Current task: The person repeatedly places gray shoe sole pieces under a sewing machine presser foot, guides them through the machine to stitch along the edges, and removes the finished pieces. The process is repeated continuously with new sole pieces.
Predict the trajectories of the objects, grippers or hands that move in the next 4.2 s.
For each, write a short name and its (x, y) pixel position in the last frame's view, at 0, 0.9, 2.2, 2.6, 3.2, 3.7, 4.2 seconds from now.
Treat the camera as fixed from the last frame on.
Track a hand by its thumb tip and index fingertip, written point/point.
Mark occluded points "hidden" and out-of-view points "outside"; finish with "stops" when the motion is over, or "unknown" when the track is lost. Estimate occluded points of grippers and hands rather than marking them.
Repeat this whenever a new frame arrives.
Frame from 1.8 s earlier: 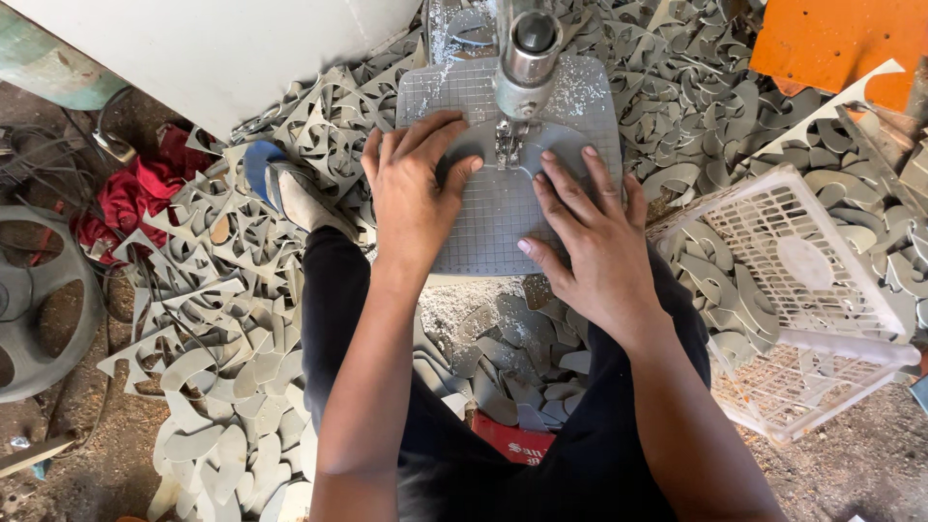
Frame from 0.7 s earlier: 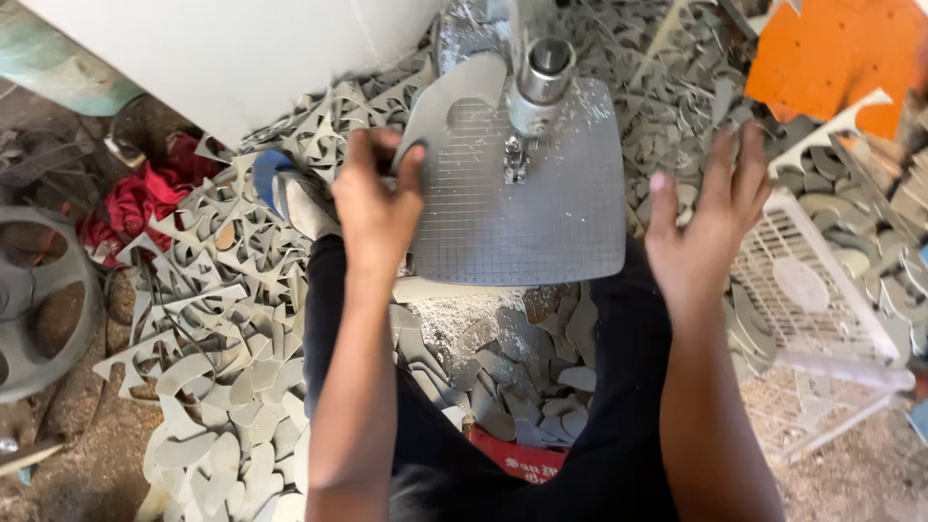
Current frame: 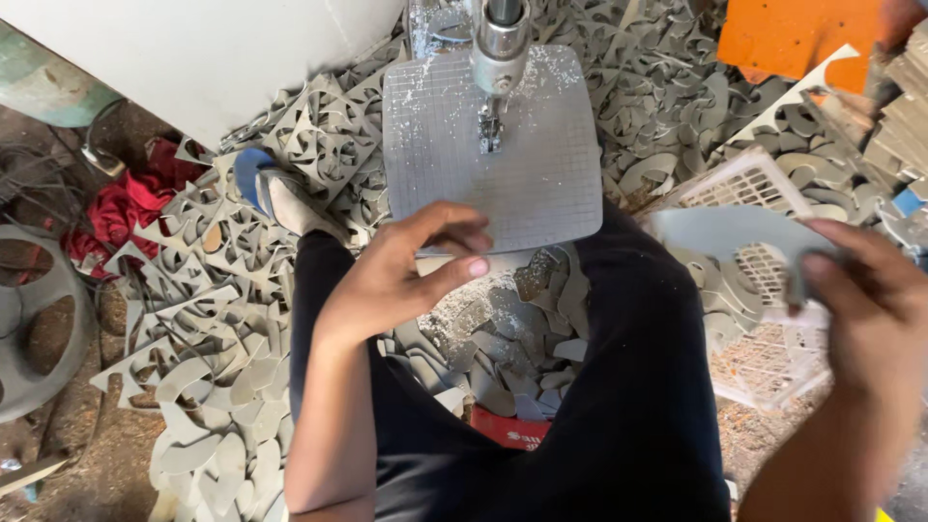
gray curved sole piece: hidden hidden (526, 186) (596, 235) (518, 202) (518, 179) (517, 171)
left hand: (489, 270)/(490, 226) (515, 336)/(510, 281) (473, 206)/(465, 182) (533, 238)/(521, 182) (479, 194)/(469, 170) (513, 209)/(480, 159) (510, 200)/(479, 155)
right hand: (814, 278)/(819, 251) (569, 147)/(588, 103) (584, 181)/(601, 146) (580, 215)/(585, 189) (539, 239)/(548, 184) (542, 219)/(552, 174) (542, 209)/(550, 166)

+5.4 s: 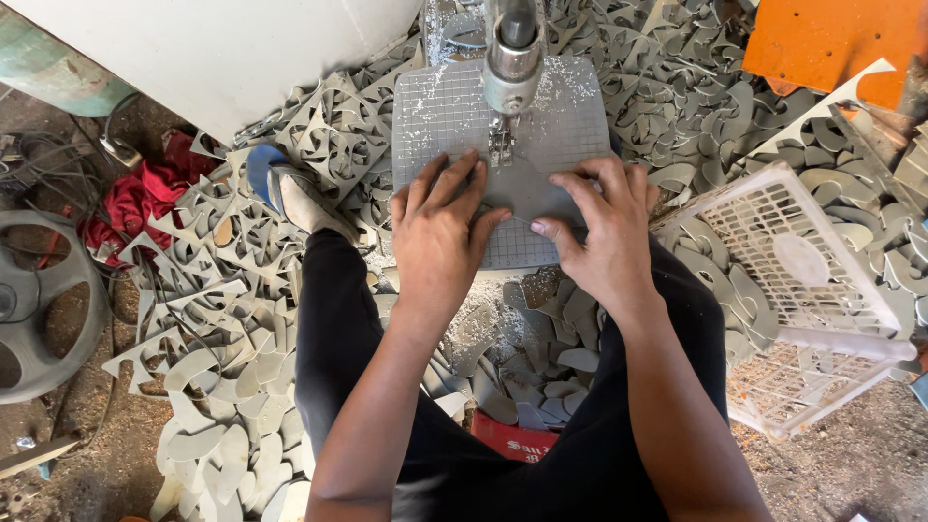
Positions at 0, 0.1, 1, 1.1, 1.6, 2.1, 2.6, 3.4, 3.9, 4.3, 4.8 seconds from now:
gray curved sole piece: (519, 190) (519, 190) (515, 184) (515, 183) (515, 179) (515, 171) (517, 173) (515, 179) (511, 180) stops
left hand: (508, 215)/(480, 168) (507, 214)/(479, 166) (518, 205)/(474, 146) (517, 203)/(473, 143) (517, 196)/(474, 131) (509, 186)/(477, 118) (505, 179)/(479, 110) (500, 171)/(475, 98) (494, 169)/(456, 95) (510, 196)/(472, 123) (494, 190)/(476, 117)
right hand: (535, 227)/(552, 182) (534, 227)/(552, 182) (520, 224)/(548, 182) (518, 223)/(548, 182) (515, 216)/(547, 173) (506, 208)/(542, 167) (497, 199)/(539, 165) (519, 216)/(557, 196) (512, 215)/(548, 202) (509, 217)/(544, 199) (503, 243)/(532, 147)

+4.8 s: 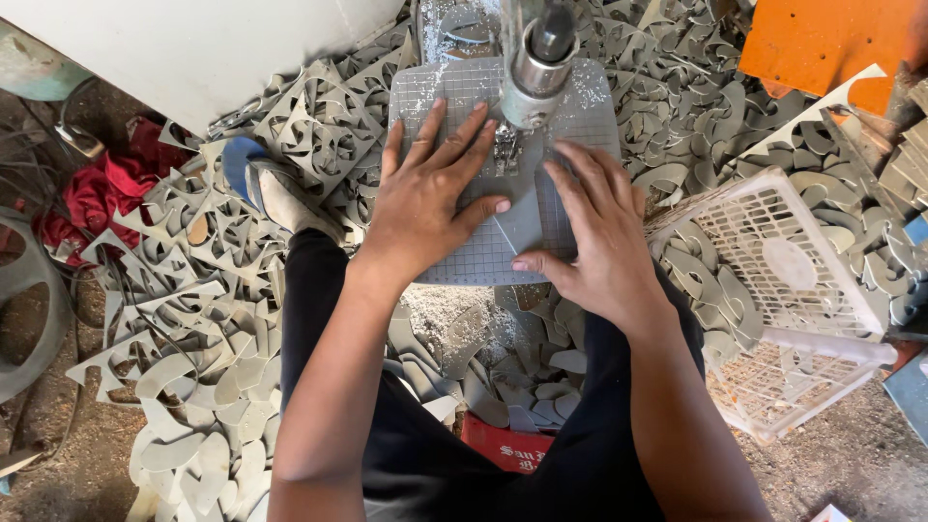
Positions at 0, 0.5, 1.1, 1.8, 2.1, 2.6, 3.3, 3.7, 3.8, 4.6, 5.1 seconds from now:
gray curved sole piece: (519, 196) (512, 195) (505, 194) (494, 191) (490, 183) (482, 173) (480, 161) (476, 155) (476, 151) (488, 133) (479, 102)
left hand: (507, 210)/(488, 129) (499, 200)/(493, 126) (506, 244)/(479, 161) (490, 243)/(475, 144) (487, 233)/(470, 144) (466, 214)/(439, 130) (459, 194)/(417, 125) (454, 185)/(407, 121) (453, 180)/(406, 117) (454, 145)/(483, 113) (462, 136)/(459, 113)
right hand: (514, 267)/(551, 166) (496, 266)/(552, 153) (486, 258)/(552, 158) (499, 267)/(551, 164) (499, 260)/(551, 164) (506, 255)/(550, 172) (509, 252)/(545, 178) (508, 253)/(540, 180) (507, 252)/(539, 177) (509, 245)/(540, 175) (564, 235)/(577, 205)

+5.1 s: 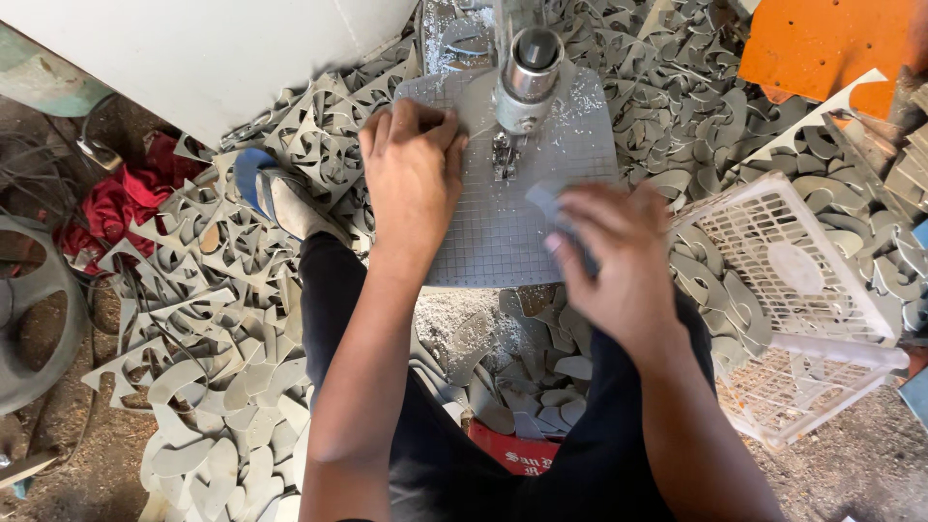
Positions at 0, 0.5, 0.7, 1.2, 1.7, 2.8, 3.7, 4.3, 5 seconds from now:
gray curved sole piece: (476, 109) (451, 197) (437, 260) (875, 343) hidden hidden hidden hidden hidden
gray curved sole piece: hidden hidden hidden hidden hidden (578, 366) (624, 266) (534, 253) (531, 233)
left hand: (459, 141)/(456, 120) (470, 296)/(463, 284) (475, 350)/(477, 334) (488, 414)/(500, 380) (471, 390)/(464, 362) (537, 356)/(538, 344) (594, 350)/(591, 304) (494, 265)/(474, 229) (528, 266)/(484, 204)
right hand: (561, 236)/(573, 207) (486, 325)/(480, 271) (524, 327)/(513, 310) (921, 398)/outside (574, 219)/(589, 179) (599, 231)/(606, 198) (572, 327)/(581, 311) (569, 293)/(579, 247) (565, 271)/(571, 236)

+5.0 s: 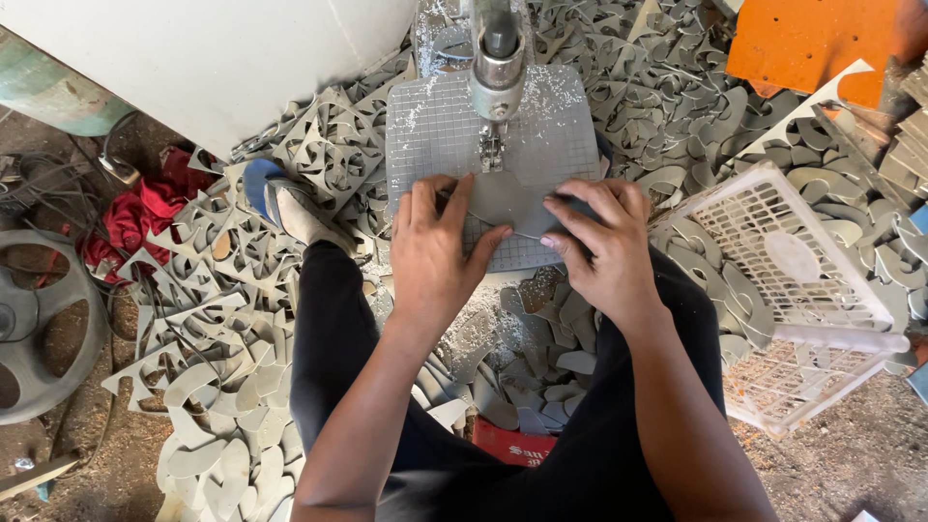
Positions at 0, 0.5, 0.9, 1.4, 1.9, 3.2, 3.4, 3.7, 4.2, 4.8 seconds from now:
left hand: (508, 234)/(465, 178) (510, 231)/(465, 174) (511, 228)/(464, 171) (509, 228)/(465, 170) (507, 225)/(464, 167) (518, 216)/(463, 168) (516, 214)/(462, 163) (517, 212)/(463, 159) (512, 209)/(466, 149) (509, 211)/(470, 144)
right hand: (544, 240)/(548, 206) (542, 237)/(548, 206) (544, 234)/(549, 203) (543, 234)/(548, 202) (538, 232)/(546, 205) (529, 231)/(537, 211) (526, 230)/(536, 208) (532, 233)/(535, 207) (525, 241)/(530, 206) (520, 254)/(528, 203)

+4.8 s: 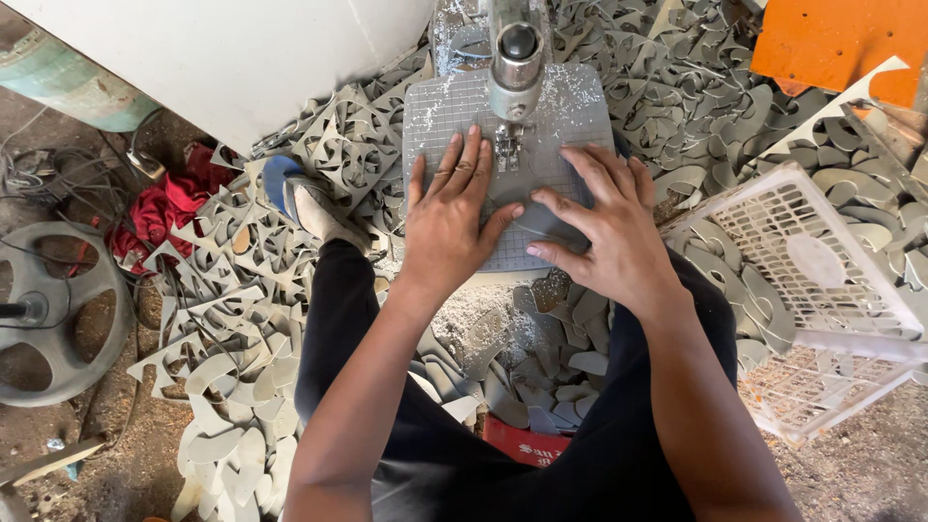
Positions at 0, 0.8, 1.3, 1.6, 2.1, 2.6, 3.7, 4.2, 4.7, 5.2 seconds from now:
left hand: (522, 210)/(484, 143) (531, 205)/(482, 144) (526, 198)/(480, 138) (523, 197)/(482, 134) (517, 195)/(485, 129) (513, 194)/(487, 128) (526, 235)/(475, 163) (543, 231)/(475, 159) (540, 223)/(476, 157) (531, 225)/(475, 149)
right hand: (532, 253)/(541, 203) (539, 241)/(547, 195) (545, 234)/(543, 194) (548, 229)/(541, 195) (543, 229)/(535, 195) (535, 234)/(529, 197) (542, 232)/(532, 185) (548, 240)/(532, 182) (546, 239)/(536, 183) (536, 243)/(535, 183)

